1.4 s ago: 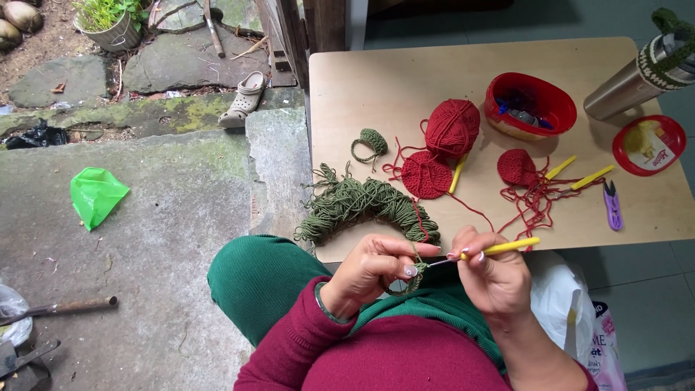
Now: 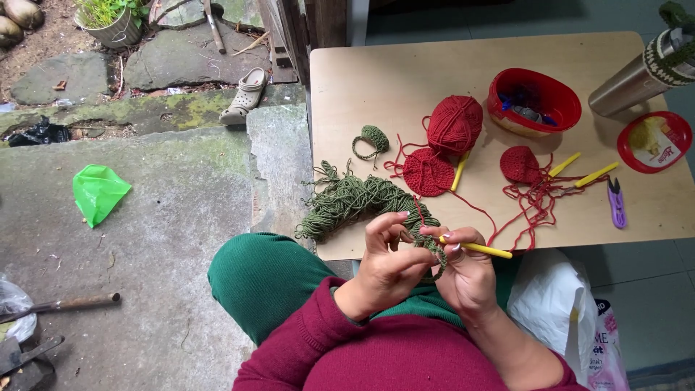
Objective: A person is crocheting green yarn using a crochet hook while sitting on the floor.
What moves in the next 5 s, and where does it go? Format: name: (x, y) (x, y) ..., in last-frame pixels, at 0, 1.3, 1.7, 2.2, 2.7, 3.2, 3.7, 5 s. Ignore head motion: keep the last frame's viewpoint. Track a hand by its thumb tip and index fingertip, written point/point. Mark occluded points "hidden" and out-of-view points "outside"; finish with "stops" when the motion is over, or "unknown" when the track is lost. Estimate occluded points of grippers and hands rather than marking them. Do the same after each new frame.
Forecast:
green crochet piece with loop: (432, 256) (431, 255) (426, 253) (421, 258) stops
left hand: (432, 255)/(433, 259) (423, 253)/(420, 248) (423, 252)/(417, 253) (419, 249)/(411, 213) (414, 244)/(418, 241) (407, 240)/(411, 243) (409, 241)/(415, 242) (407, 242)/(422, 221)

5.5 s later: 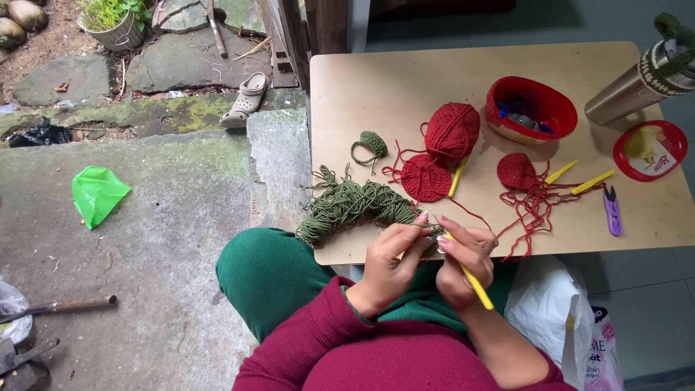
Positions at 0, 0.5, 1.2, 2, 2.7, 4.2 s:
yellow-handled crochet hook: (465, 267) (482, 244) (479, 268) (460, 273) (478, 242) (493, 254)
green crochet piece with loop: (431, 236) (425, 251) (424, 247) (422, 242) (423, 256) (416, 268)
left hand: (428, 240)/(432, 226) (421, 243)/(425, 234) (411, 238)/(419, 230) (418, 244)/(422, 221) (422, 246)/(425, 222) (415, 263)/(431, 243)
right hand: (444, 242)/(434, 249) (460, 243)/(453, 242) (440, 256)/(434, 258) (434, 253)/(426, 261) (463, 242)/(457, 241) (469, 254)/(461, 255)

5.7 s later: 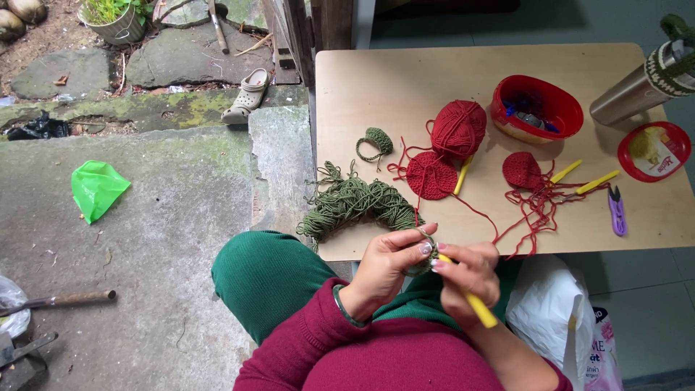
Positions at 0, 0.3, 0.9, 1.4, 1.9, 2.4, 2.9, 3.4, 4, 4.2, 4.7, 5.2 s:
yellow-handled crochet hook: (462, 285) (490, 272) (483, 280) (482, 280) (479, 276) (472, 262) (499, 255) (498, 264) (482, 238) (471, 251) (477, 241) (464, 241)
green crochet piece with loop: (425, 257) (419, 253) (420, 253) (420, 254) (422, 256) (421, 250) (422, 258) (419, 255) (425, 254) (423, 252) (427, 242) (423, 243)
left hand: (428, 251)/(432, 230) (420, 243)/(425, 231) (421, 243)/(427, 224) (423, 246)/(428, 233) (426, 250)/(430, 232) (426, 238)/(423, 211) (431, 250)/(433, 225) (426, 250)/(429, 225) (433, 246)/(437, 221) (428, 240)/(428, 214) (438, 252)/(429, 216) (436, 252)/(425, 209)
right hand: (447, 267)/(437, 267) (469, 259)/(467, 266) (460, 263)/(457, 268) (458, 264)/(457, 268) (457, 264)/(456, 267) (448, 248)/(443, 245) (474, 252)/(469, 251) (465, 255)/(464, 262) (471, 237)/(465, 233) (444, 244)/(438, 240) (456, 236)/(452, 235) (443, 237)/(437, 233)

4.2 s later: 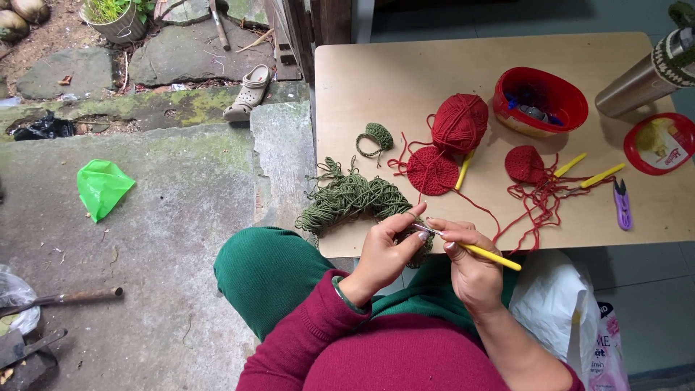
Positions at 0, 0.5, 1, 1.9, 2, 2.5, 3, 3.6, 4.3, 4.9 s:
yellow-handled crochet hook: (469, 247) (475, 237) (462, 237) (446, 210) (448, 211) (446, 209) (447, 219) (452, 218) (459, 232) (455, 227)
left hand: (426, 236)/(427, 210) (436, 248)/(428, 212) (434, 248)/(423, 204) (412, 222)/(405, 233) (413, 222)/(406, 232) (413, 222)/(411, 230) (406, 220)/(403, 229) (412, 224)/(405, 233) (414, 224)/(410, 234) (413, 227)/(407, 238)
right hand: (442, 240)/(437, 236) (454, 231)/(450, 231) (441, 232)/(435, 229) (420, 229)/(423, 227) (422, 229)/(425, 228) (432, 231)/(424, 226) (418, 234)/(418, 228) (423, 229)/(424, 230) (427, 237)/(430, 240) (424, 235)/(427, 239)

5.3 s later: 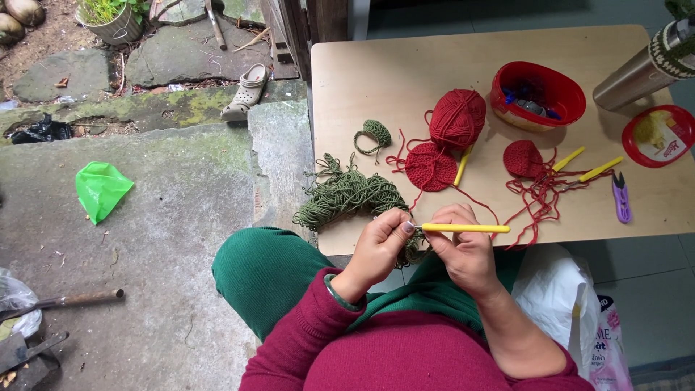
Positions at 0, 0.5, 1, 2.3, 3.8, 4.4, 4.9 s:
yellow-handled crochet hook: (456, 227) (456, 226) (462, 233) (480, 247) (483, 209) (474, 203) (479, 212)
green crochet piece with loop: (415, 245) (416, 246) (423, 241) (443, 216) (425, 194) (414, 201) (410, 196)
left hand: (411, 221)/(410, 236) (413, 222)/(409, 235) (427, 235)/(423, 232) (437, 222)/(441, 199) (404, 196)/(423, 170) (414, 197)/(418, 179) (402, 192)/(411, 183)
right hand: (424, 229)/(427, 231) (421, 229)/(425, 231) (445, 229)/(444, 225) (457, 222)/(469, 226) (448, 204)/(459, 198) (448, 203)/(454, 200) (441, 209)/(450, 206)

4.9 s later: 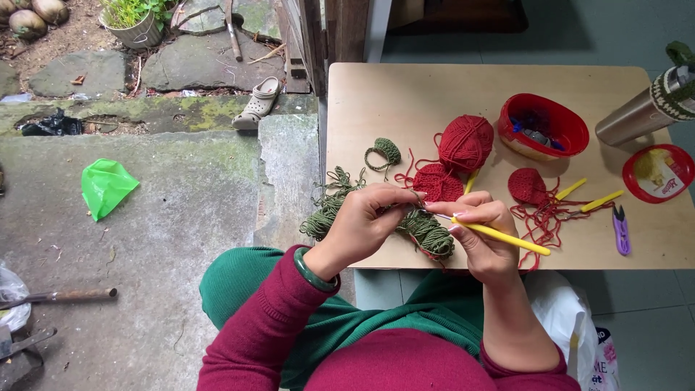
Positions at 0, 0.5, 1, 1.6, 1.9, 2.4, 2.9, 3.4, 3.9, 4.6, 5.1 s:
yellow-handled crochet hook: (486, 231) (488, 232) (478, 248) (457, 255) (468, 257) (491, 243) (501, 238) (459, 272) (492, 257) (514, 264) (512, 256)
green crochet piece with loop: (419, 212) (418, 209) (421, 209) (430, 210) (429, 215) (420, 218) (431, 236) (440, 235) (428, 231) (422, 246) (422, 242)
left hand: (411, 208)/(421, 200) (407, 205)/(419, 197) (413, 204)/(423, 199) (425, 208)/(426, 180) (429, 218)/(434, 187) (420, 213)/(431, 191) (441, 234)/(446, 208) (446, 229)/(446, 199) (436, 223)/(436, 197) (437, 235)/(444, 212) (434, 231)/(442, 209)
right hand: (449, 226)/(458, 223) (447, 225)/(456, 222) (438, 232)/(450, 228) (433, 230)/(447, 229) (438, 234)/(445, 237) (462, 236)/(464, 231) (479, 237)/(479, 233) (438, 244)/(450, 248) (470, 244)/(472, 243) (481, 253)/(484, 255) (482, 243)/(483, 245)

